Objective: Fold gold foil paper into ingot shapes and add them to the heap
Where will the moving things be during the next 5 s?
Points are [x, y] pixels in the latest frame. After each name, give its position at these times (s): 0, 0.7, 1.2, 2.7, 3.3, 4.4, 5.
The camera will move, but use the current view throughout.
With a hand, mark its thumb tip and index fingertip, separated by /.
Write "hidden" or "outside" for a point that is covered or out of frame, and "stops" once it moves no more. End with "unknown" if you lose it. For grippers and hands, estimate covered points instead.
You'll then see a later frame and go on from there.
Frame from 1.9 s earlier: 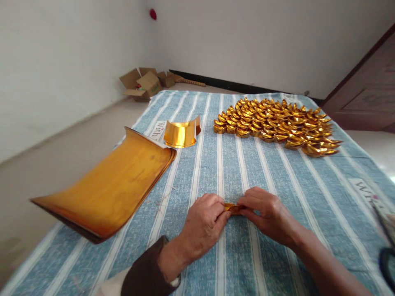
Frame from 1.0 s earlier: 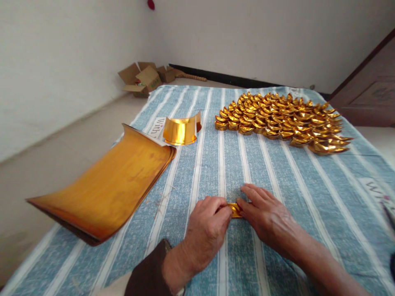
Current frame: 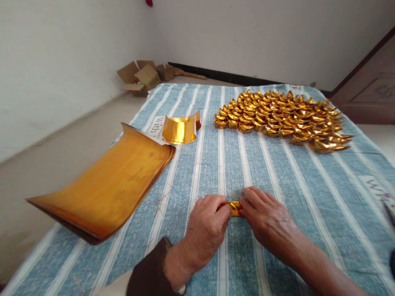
left hand: [232, 209]/[230, 216] [230, 208]/[228, 216] [231, 209]/[232, 212] [222, 210]/[232, 213] [222, 211]/[228, 217] [227, 213]/[227, 216] [226, 210]/[228, 216]
right hand: [246, 206]/[241, 208] [240, 216]/[236, 209] [240, 214]/[235, 210] [236, 211]/[237, 213] [233, 211]/[237, 214] stops

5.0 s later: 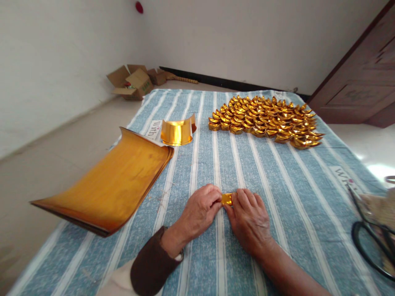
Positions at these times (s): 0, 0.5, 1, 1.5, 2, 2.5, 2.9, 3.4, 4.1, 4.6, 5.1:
small folded gold foil piece: [226, 199] [227, 199] [227, 199] [229, 199] [230, 196] [235, 198] [234, 197] [234, 198] [234, 198] [237, 196] [236, 196]
left hand: [222, 202]/[224, 206] [221, 201]/[224, 205] [217, 203]/[223, 207] [223, 205]/[230, 200] [225, 215]/[234, 201] [224, 213]/[234, 202] [222, 212]/[234, 202] stops
right hand: [227, 202]/[231, 201] [228, 201]/[230, 201] [227, 202]/[231, 200] [228, 201]/[229, 201] [231, 204]/[229, 195] [242, 210]/[239, 194] [233, 220]/[232, 200] [238, 215]/[233, 201] [242, 211]/[237, 198] [241, 219]/[236, 202] [244, 218]/[235, 202]

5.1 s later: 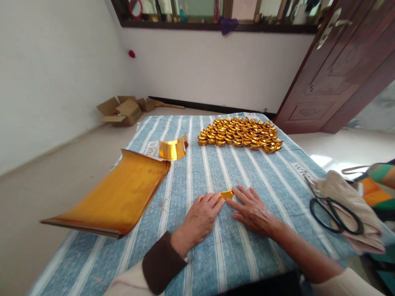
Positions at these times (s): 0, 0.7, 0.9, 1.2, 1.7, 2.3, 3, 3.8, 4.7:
small folded gold foil piece: [226, 195] [222, 197] [223, 196] [220, 197] [216, 192] [218, 190] [217, 199] [217, 200] [216, 193]
left hand: [216, 208]/[224, 202] [215, 192]/[216, 196] [218, 195]/[218, 195] [220, 198]/[220, 196] [218, 193]/[214, 192] [215, 187]/[218, 191] [214, 204]/[220, 201] stops
right hand: [235, 213]/[226, 201] [235, 213]/[226, 202] [234, 213]/[226, 202] [234, 213]/[226, 203] [228, 190]/[224, 187] [223, 197]/[220, 203] [222, 210]/[223, 215] [224, 208]/[221, 210] [221, 201]/[218, 204]

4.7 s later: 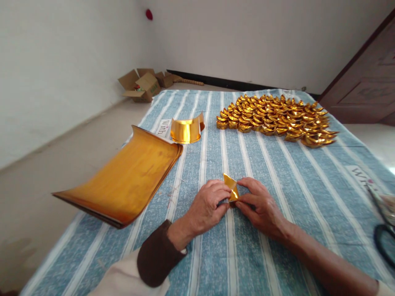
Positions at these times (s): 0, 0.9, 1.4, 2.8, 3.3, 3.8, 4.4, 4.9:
left hand: [230, 203]/[235, 201] [233, 209]/[237, 199] [233, 206]/[235, 196] [235, 201]/[238, 191] [235, 201]/[238, 194] stops

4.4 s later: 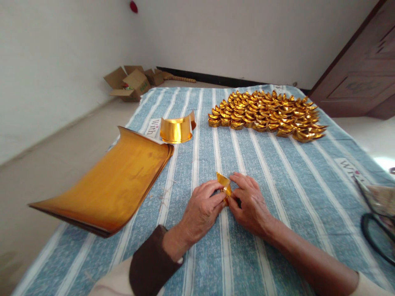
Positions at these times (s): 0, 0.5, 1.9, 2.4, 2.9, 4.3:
small folded gold foil piece: [226, 188] [225, 187] [226, 190] [226, 191] [225, 188] [207, 177]
left hand: [228, 201]/[230, 195] [228, 201]/[230, 195] [227, 201]/[230, 199] [226, 201]/[230, 198] [225, 200]/[229, 198] [210, 184]/[212, 180]
right hand: [232, 195]/[228, 202] [232, 195]/[228, 202] [232, 196]/[230, 201] [233, 197]/[233, 202] [226, 199]/[232, 200] [214, 193]/[213, 194]

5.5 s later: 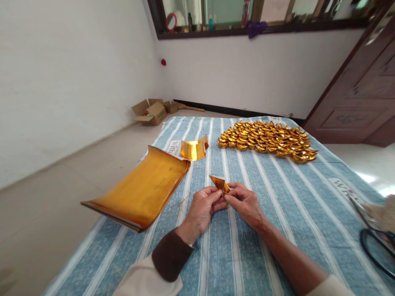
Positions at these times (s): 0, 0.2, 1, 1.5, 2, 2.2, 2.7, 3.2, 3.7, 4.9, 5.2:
right hand: [225, 196]/[225, 201] [226, 195]/[226, 200] [226, 194]/[230, 198] [225, 197]/[228, 198] [225, 199]/[225, 197] [227, 198]/[225, 192] [226, 201]/[222, 196] [225, 201]/[221, 196] [225, 199]/[221, 196] [221, 199]/[222, 206] [221, 199]/[223, 205]

